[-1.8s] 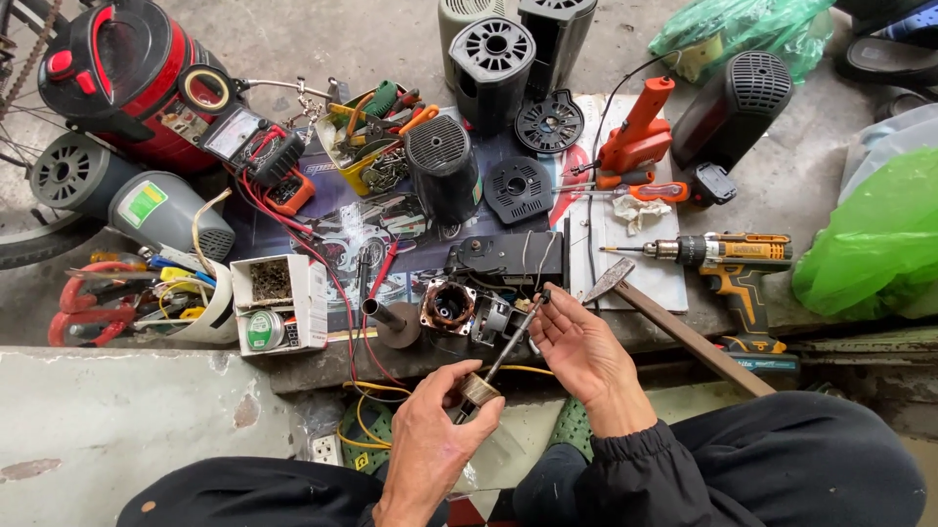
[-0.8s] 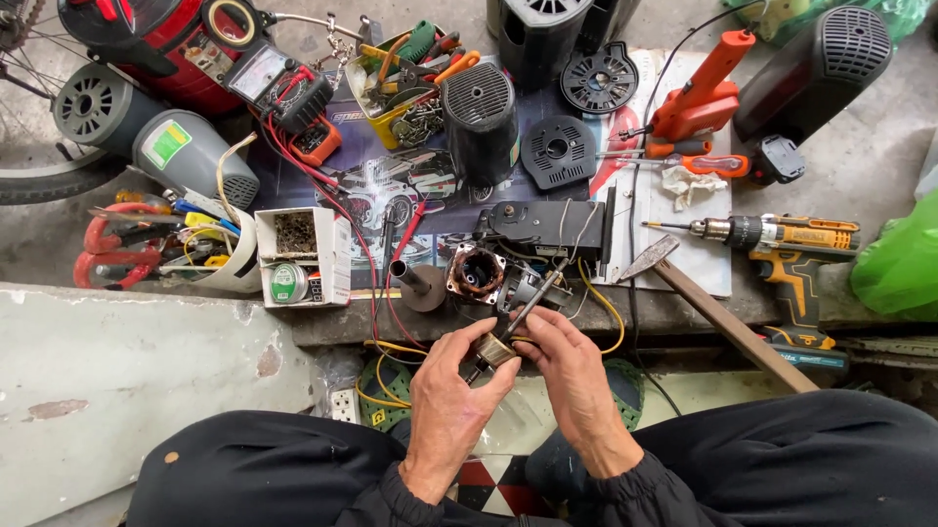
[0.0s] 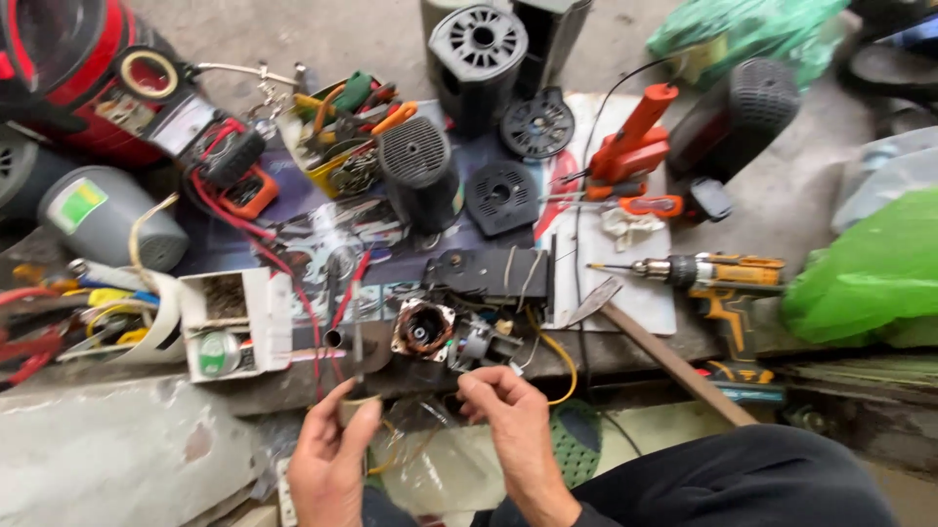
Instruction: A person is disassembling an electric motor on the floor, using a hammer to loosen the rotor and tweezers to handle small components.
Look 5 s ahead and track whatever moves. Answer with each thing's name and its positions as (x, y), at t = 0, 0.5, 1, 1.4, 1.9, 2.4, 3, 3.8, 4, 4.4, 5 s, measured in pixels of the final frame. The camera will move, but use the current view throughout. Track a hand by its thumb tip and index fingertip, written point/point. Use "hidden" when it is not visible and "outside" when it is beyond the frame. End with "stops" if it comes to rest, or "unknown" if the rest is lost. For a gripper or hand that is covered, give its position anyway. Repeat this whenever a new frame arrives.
metal motor rotor with shaft: (361, 405) (333, 414) (286, 411) (274, 384) (309, 371) (339, 393) (246, 349) (275, 351) (273, 347) (276, 345) (283, 353)
metal tweezers: hidden hidden hidden hidden hidden hidden hidden (500, 300) (493, 309) (459, 322) (455, 325)
left hand: (368, 418)/(350, 389) (323, 420)/(330, 398) (267, 421)/(298, 408) (255, 393)/(286, 380) (298, 373)/(309, 364) (324, 373)/(347, 361) (232, 360)/(253, 347) (256, 357)/(270, 346) (254, 351)/(270, 343) (259, 349)/(273, 345) (264, 358)/(280, 353)
right hand: (469, 385)/(461, 388) (494, 367)/(446, 354) (469, 366)/(432, 376) (436, 213)/(451, 178) (393, 103)/(396, 102) (378, 124)/(388, 123) outside/(406, 5) (521, 291)/(509, 295) (493, 310)/(490, 304) (448, 333)/(449, 317) (444, 333)/(443, 321)

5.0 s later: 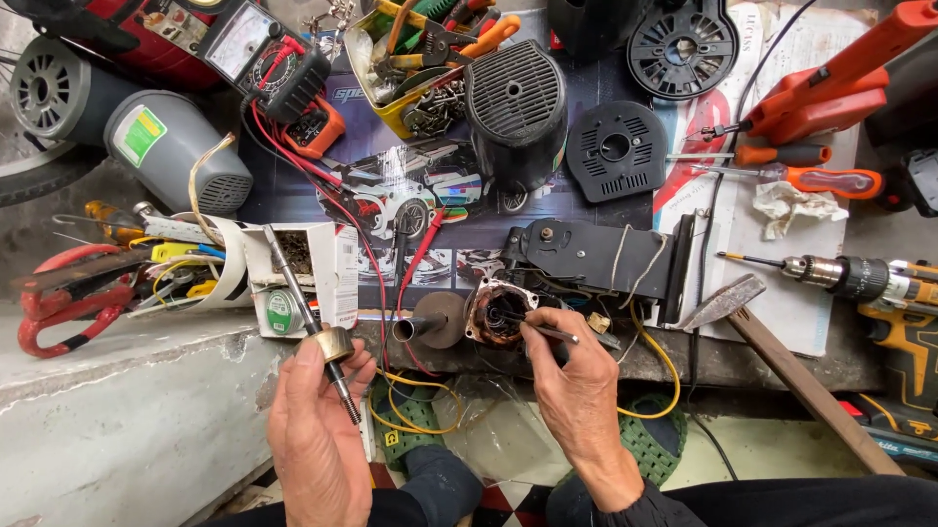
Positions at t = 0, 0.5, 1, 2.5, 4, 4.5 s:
metal motor rotor with shaft: (331, 346) (337, 348) (339, 348) (430, 403) (461, 387) (442, 414)
metal tweezers: (542, 328) (543, 327) (547, 327) (618, 360) (608, 351) (571, 371)
small black washer: hidden hidden hidden hidden (518, 345) (493, 374)
left hand: (307, 356)/(329, 341) (313, 356)/(333, 342) (318, 356)/(339, 341) (424, 420)/(434, 371) (509, 383)/(497, 346) (497, 407)/(488, 370)
right hand: (527, 337)/(527, 321) (526, 334)/(526, 318) (526, 332)/(529, 317) (628, 364)/(638, 357) (615, 353)/(613, 344) (584, 372)/(583, 362)

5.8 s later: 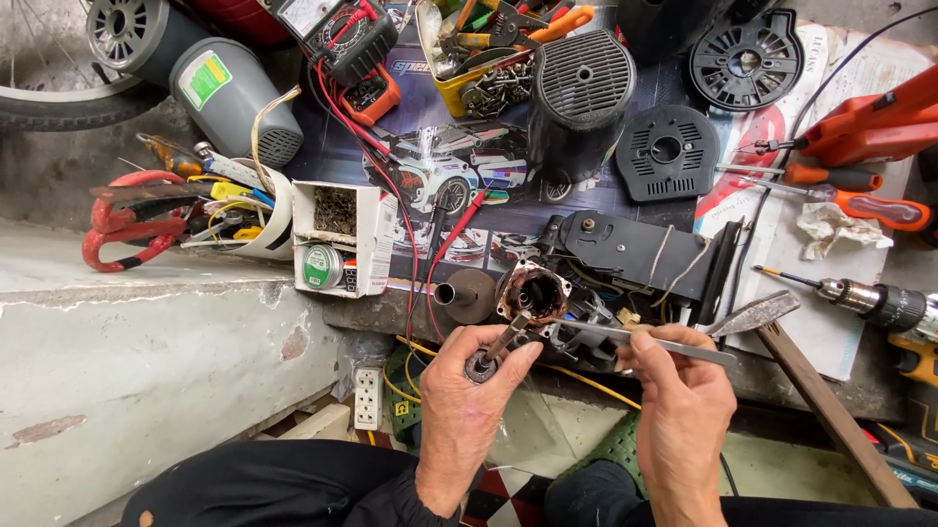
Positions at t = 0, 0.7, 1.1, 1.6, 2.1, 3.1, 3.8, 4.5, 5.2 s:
metal motor rotor with shaft: (484, 363) (463, 347) (466, 343) (472, 346) (491, 361) (487, 391) (500, 448) (446, 439) (460, 445)
metal tweezers: (645, 341) (596, 307) (600, 310) (705, 320) (771, 269) (723, 282) stops
crumpled white tissue: (840, 230) (840, 230) (840, 230) (840, 230) (840, 230) (836, 249) (562, 433) (522, 425) (516, 418)
left hand: (533, 355)/(514, 343) (507, 331)/(501, 324) (508, 328)/(500, 321) (515, 333)/(505, 321) (541, 354)/(532, 339) (548, 393)/(540, 359) (542, 467)/(557, 420) (494, 458)/(495, 398) (500, 452)/(505, 420)
right hand: (641, 343)/(653, 330) (577, 312)/(579, 295) (577, 314)/(576, 301) (717, 310)/(709, 301) (763, 318)/(768, 296) (849, 266)/(850, 264) (576, 426)/(581, 403) (542, 412)/(531, 390) (549, 415)/(539, 392)

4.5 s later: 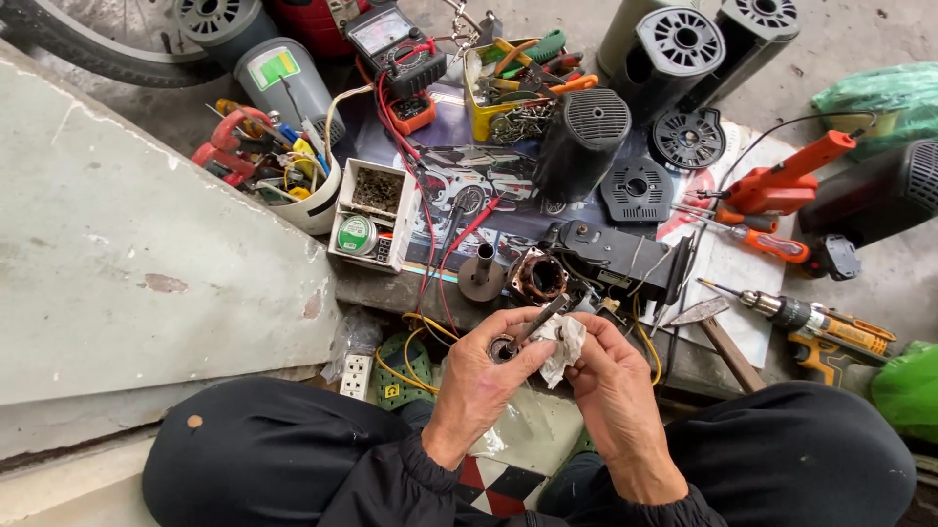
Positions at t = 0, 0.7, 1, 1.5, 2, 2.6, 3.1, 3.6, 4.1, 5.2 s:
metal motor rotor with shaft: (506, 347) (517, 351) (513, 347) (508, 344) (510, 343) (508, 347) (502, 352) (502, 351) (517, 346) (532, 351)
crumpled white tissue: (560, 346) (552, 342) (562, 344) (561, 342) (562, 343) (550, 353) (546, 353) (661, 299) (778, 244) (778, 244)
small black washer: hidden hidden (558, 333) (557, 330) (558, 331) (550, 328) (540, 324) (534, 320) (556, 332) (582, 334)
left hand: (550, 354)/(545, 317) (548, 358)/(558, 327) (553, 346)/(552, 332) (548, 341)/(552, 328) (550, 343)/(553, 330) (545, 347)/(546, 334) (527, 332)/(526, 325) (527, 327)/(523, 326) (548, 337)/(545, 342) (537, 344)/(554, 320)
right hand: (576, 335)/(564, 324) (578, 342)/(568, 327) (576, 333)/(562, 326) (575, 335)/(560, 324) (576, 334)/(560, 323) (563, 342)/(551, 330) (570, 337)/(553, 326) (747, 305)/(772, 288) (572, 338)/(558, 337) (602, 339)/(590, 337)

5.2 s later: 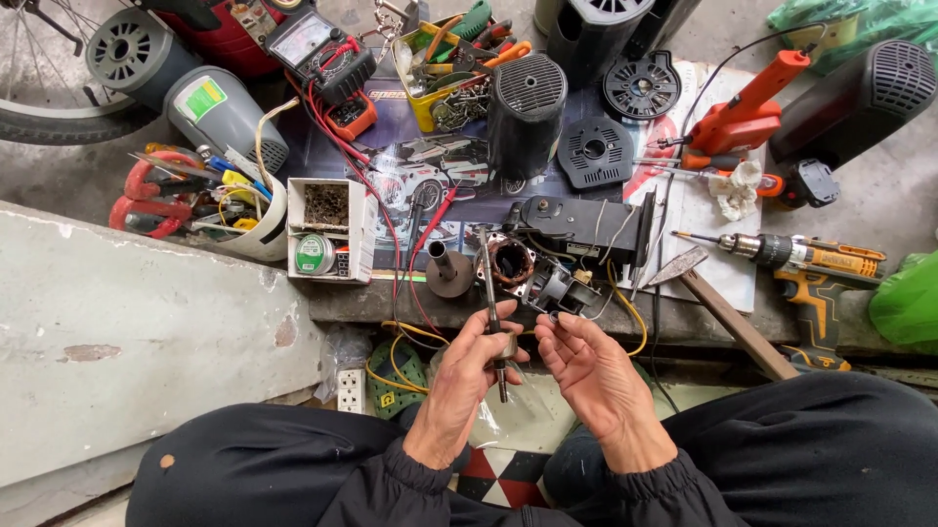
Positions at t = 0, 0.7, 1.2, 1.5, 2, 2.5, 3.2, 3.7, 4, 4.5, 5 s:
small black washer: (553, 316) (558, 316) (556, 323) (555, 322) (557, 320) (575, 278) (578, 295) (549, 320) (547, 321) (540, 326) (532, 333)
left hand: (500, 338)/(518, 308) (499, 342)/(502, 307) (504, 348)/(507, 313) (511, 356)/(508, 317) (513, 363)/(509, 323) (519, 373)/(508, 320) (496, 369)/(494, 306) (498, 372)/(503, 304) (497, 370)/(503, 304) (499, 373)/(504, 305) (504, 373)/(505, 304)
right hand: (572, 319)/(563, 318) (557, 330)/(566, 297) (549, 337)/(571, 298) (549, 337)/(575, 296) (552, 336)/(575, 298) (586, 289)/(582, 274) (593, 292)/(585, 289) (559, 323)/(549, 311) (577, 320)/(563, 313) (554, 332)/(542, 328) (546, 341)/(540, 336)

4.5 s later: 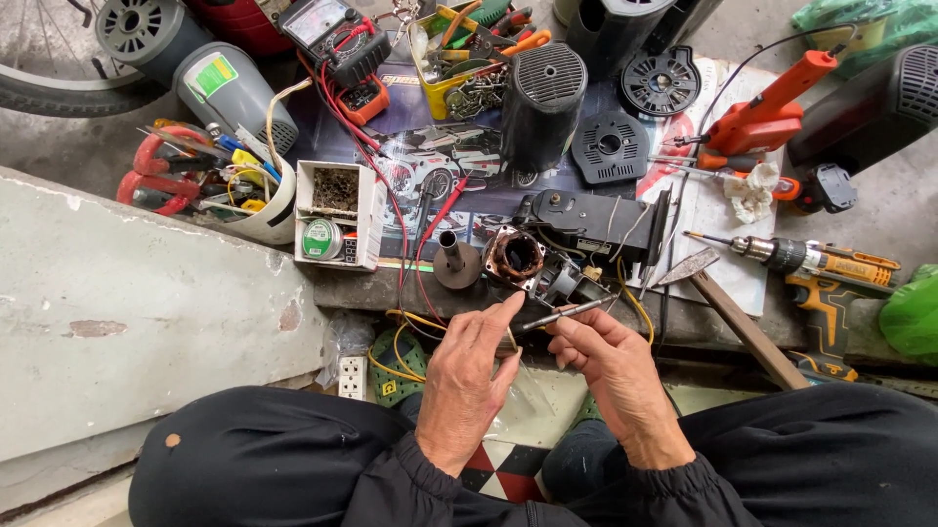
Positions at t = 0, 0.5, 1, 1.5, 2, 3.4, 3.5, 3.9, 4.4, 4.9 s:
small black washer: (554, 318) (545, 324) (535, 328) (532, 330) hidden hidden hidden hidden hidden hidden
right hand: (568, 324)/(556, 319) (559, 332)/(553, 327) (550, 334)/(540, 322) (547, 335)/(535, 332) (543, 336)/(532, 336) (561, 321)/(547, 319) (556, 325)/(542, 322) (540, 340)/(527, 327) (544, 336)/(532, 321) (554, 333)/(542, 328)

